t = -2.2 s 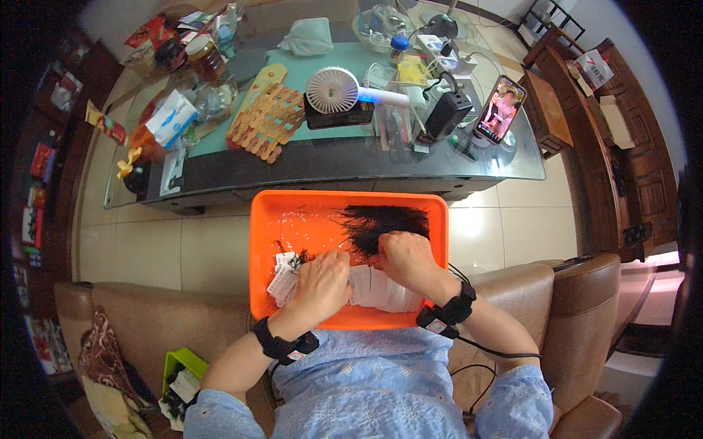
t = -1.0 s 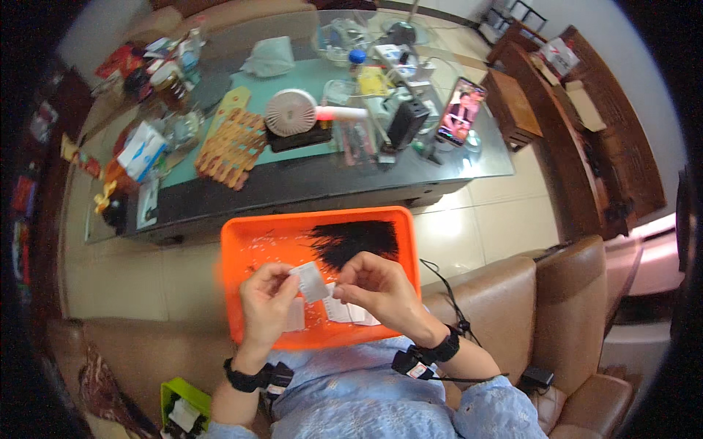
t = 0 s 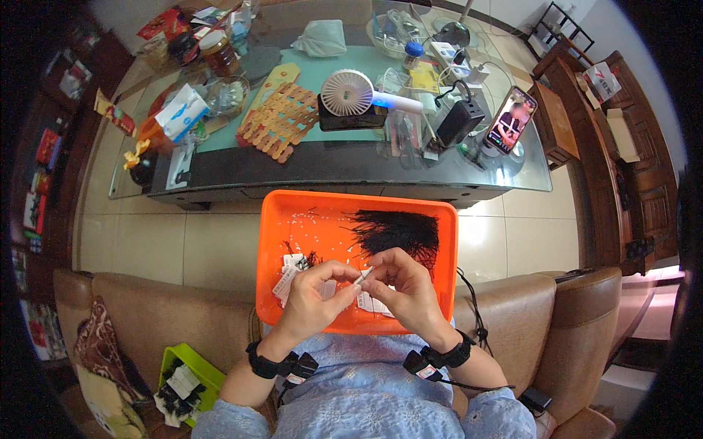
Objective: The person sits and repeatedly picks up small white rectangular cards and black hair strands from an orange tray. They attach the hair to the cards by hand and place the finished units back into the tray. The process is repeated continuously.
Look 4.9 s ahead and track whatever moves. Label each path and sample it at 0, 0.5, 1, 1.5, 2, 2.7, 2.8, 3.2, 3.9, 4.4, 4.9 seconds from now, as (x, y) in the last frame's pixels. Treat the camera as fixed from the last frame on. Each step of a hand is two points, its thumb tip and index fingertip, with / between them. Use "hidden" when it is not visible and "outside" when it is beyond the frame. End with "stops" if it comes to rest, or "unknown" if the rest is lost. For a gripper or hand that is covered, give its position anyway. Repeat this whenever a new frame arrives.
small white printed card: (361, 278) (356, 275) (352, 280) (365, 289) (361, 302) (372, 312) (375, 311) (368, 295) stops
thin black strand: (370, 296) (364, 285) (356, 279) (348, 273) (345, 271) (350, 278) stops
left hand: (356, 287)/(356, 280) (346, 270)/(347, 266) (348, 273)/(350, 273) (342, 273)/(345, 271) (337, 268)/(340, 260) (335, 273)/(335, 270) (337, 278)/(336, 272) (342, 278)/(342, 275) stops
right hand: (364, 284)/(371, 260) (367, 280)/(365, 279) (356, 276)/(357, 278) (354, 285)/(356, 282) (352, 277)/(350, 276) (363, 284)/(356, 281) (366, 283)/(359, 280) (361, 279)/(356, 271) (354, 286)/(351, 277) (359, 277)/(355, 280) (356, 279)/(355, 281)

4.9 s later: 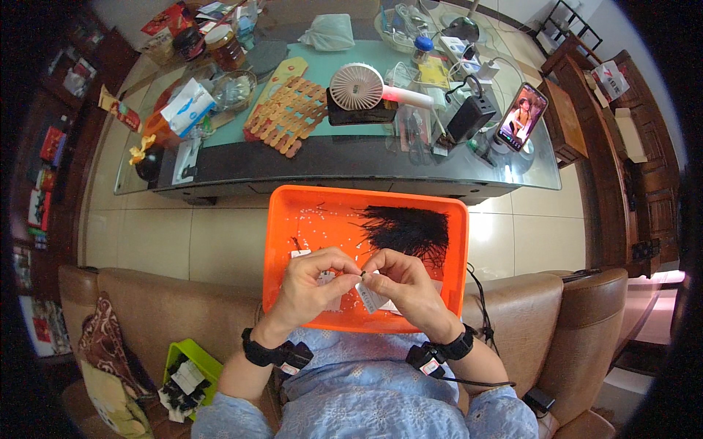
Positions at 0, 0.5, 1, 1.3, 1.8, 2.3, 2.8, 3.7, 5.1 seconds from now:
small white printed card: (372, 296) (355, 292) (360, 292) (359, 294) (363, 310) (364, 305) (329, 293) (331, 300) (331, 300)
thin black strand: (362, 273) (357, 267) (362, 268) (366, 267) (373, 276) (366, 274) (337, 269) hidden hidden
left hand: (353, 280)/(354, 277) (353, 266)/(353, 259) (355, 271)/(355, 263) (360, 272)/(355, 253) (365, 285)/(359, 260) (364, 284)/(358, 261) (330, 276)/(325, 262) (360, 273)/(359, 267) (365, 267)/(363, 259)
right hand: (365, 277)/(364, 279) (366, 282)/(366, 274) (368, 269)/(364, 269) (370, 266)/(368, 267) (377, 264)/(376, 267) (369, 277)/(369, 276) (382, 256)/(375, 255) (391, 299)/(383, 267) (373, 250)/(371, 251)

